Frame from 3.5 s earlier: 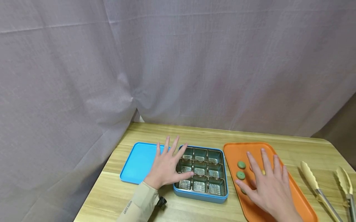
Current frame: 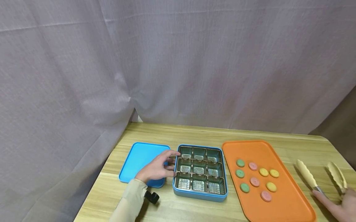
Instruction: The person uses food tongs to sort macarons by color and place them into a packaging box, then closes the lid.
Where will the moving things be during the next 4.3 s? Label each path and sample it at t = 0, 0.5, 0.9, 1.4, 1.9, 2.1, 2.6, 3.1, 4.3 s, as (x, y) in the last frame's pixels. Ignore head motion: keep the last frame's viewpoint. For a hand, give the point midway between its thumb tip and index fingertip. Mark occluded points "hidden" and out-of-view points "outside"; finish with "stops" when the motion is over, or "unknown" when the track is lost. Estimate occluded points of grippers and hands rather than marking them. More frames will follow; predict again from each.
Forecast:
yellow-tipped metal tongs: (330, 190) (325, 189) (312, 189) (306, 189) (305, 189) (306, 189) (306, 188) (299, 182) (231, 170)
yellow macaron: (274, 173) (274, 173) (274, 173) (274, 173) (274, 173) (274, 173) (274, 172) (267, 166) (204, 164)
right hand: (329, 194) (325, 187) (314, 187) (308, 189) (308, 189) (308, 189) (309, 188) (302, 182) (237, 170)

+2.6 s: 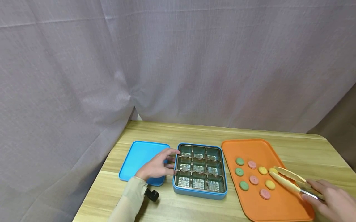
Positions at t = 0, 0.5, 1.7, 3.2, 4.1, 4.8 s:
yellow-tipped metal tongs: (304, 186) (297, 180) (232, 168) (215, 177) (261, 172) (293, 177)
yellow macaron: (273, 171) (266, 165) (204, 162) (184, 183) stops
right hand: (307, 186) (300, 180) (237, 168) (220, 178) (263, 172) (295, 177)

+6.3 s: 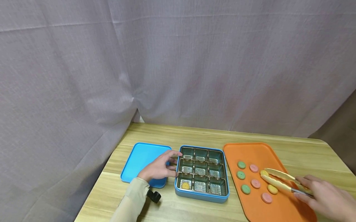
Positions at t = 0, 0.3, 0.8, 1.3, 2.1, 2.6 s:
yellow-tipped metal tongs: (294, 185) (294, 185) (294, 184) (292, 181) (276, 174) (252, 168)
yellow macaron: (264, 173) (264, 173) (264, 172) (262, 169) (245, 163) (223, 160)
right hand: (298, 185) (298, 185) (298, 183) (295, 180) (278, 176) (257, 168)

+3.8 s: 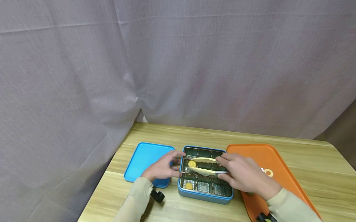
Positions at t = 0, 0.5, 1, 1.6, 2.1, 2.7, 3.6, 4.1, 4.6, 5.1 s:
yellow-tipped metal tongs: (216, 166) (215, 166) (221, 167) (248, 169) (281, 180) (308, 198) (315, 210) (313, 209) (312, 208) (309, 202)
yellow macaron: hidden hidden hidden hidden (276, 192) (276, 192) (275, 191) (275, 191) (275, 190) (272, 184)
right hand: (222, 167) (221, 167) (227, 166) (253, 169) (284, 181) (311, 198) (318, 208) (314, 206) (314, 206) (311, 199)

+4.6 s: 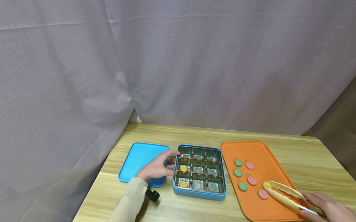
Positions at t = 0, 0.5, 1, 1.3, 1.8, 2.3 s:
yellow-tipped metal tongs: (301, 200) (298, 195) (279, 183) (268, 174) (247, 164) (232, 158)
yellow macaron: (267, 185) (264, 179) (248, 170) (237, 163) (219, 156) (205, 153)
right hand: (303, 199) (300, 193) (282, 183) (271, 174) (252, 163) (235, 157)

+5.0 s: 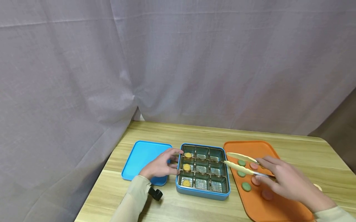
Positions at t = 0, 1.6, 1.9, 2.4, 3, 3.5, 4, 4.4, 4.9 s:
yellow-tipped metal tongs: (255, 167) hidden hidden hidden (303, 204) (288, 191) (264, 181) (246, 180) (232, 182)
pink macaron: (268, 194) (268, 194) (267, 192) (267, 189) (266, 187) (253, 177) (233, 171) (215, 173) (204, 179)

